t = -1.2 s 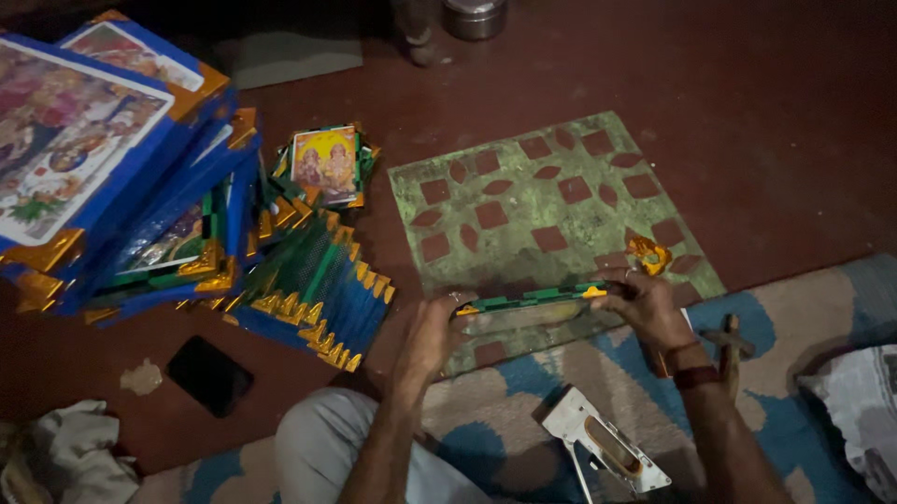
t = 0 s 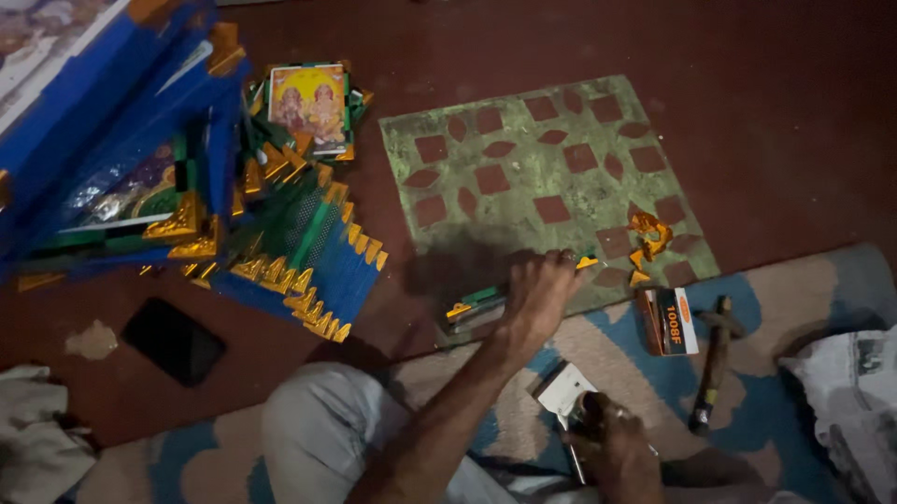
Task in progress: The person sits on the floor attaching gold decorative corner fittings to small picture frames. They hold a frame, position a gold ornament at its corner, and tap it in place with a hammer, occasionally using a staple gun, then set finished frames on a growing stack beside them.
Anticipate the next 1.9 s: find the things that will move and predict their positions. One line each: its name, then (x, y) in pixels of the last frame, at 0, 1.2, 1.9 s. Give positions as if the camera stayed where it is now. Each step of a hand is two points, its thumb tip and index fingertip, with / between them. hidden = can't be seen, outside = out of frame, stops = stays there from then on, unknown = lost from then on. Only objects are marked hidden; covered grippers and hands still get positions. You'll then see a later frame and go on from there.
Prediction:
silver staple gun: (586, 417) (632, 302) (642, 369)
right hand: (569, 434)/(597, 396) (624, 288)/(656, 310) (631, 369)/(639, 376)

